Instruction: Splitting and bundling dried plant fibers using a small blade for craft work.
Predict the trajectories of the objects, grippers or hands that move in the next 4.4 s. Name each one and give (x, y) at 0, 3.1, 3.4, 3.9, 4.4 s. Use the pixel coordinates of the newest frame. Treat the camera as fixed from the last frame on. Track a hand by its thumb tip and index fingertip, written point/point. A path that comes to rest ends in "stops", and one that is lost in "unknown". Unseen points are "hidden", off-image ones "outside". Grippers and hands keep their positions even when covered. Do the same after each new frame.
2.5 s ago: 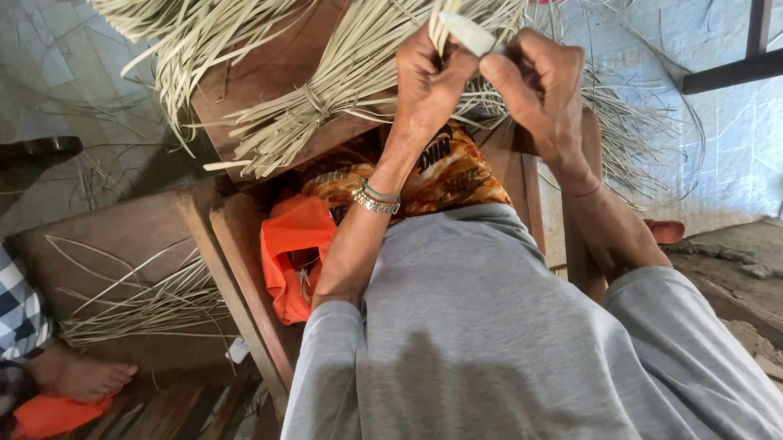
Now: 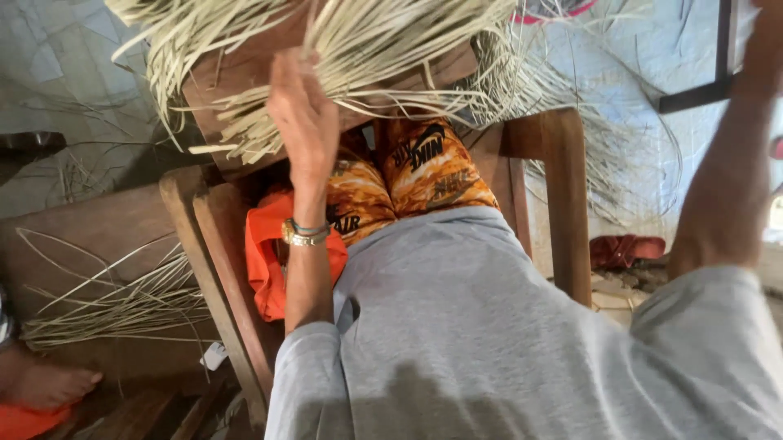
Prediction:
small knife with purple handle: hidden (394, 111) (400, 122) (402, 134) (402, 132)
dried plant fiber strip: (313, 22) hidden (377, 88) (358, 99) (372, 66)
left hand: (298, 70)/(314, 55) (301, 63)/(299, 60) (282, 126)/(281, 123) unknown

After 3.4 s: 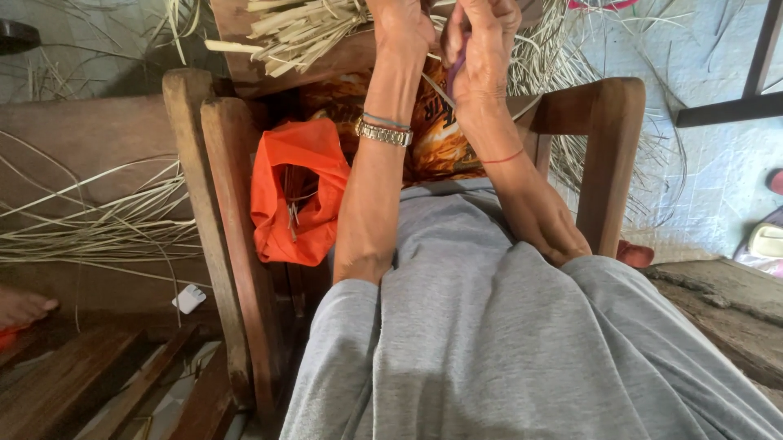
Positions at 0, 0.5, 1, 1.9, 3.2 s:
small knife with purple handle: (459, 61) (464, 71) (468, 66) (506, 65) (464, 91)
dried plant fiber strip: (433, 22) (424, 20) outside outside (455, 21)
right hand: outside/(455, 27) outside/(461, 39) (484, 4)/(465, 49) (528, 24)/(495, 72) (470, 27)/(446, 63)

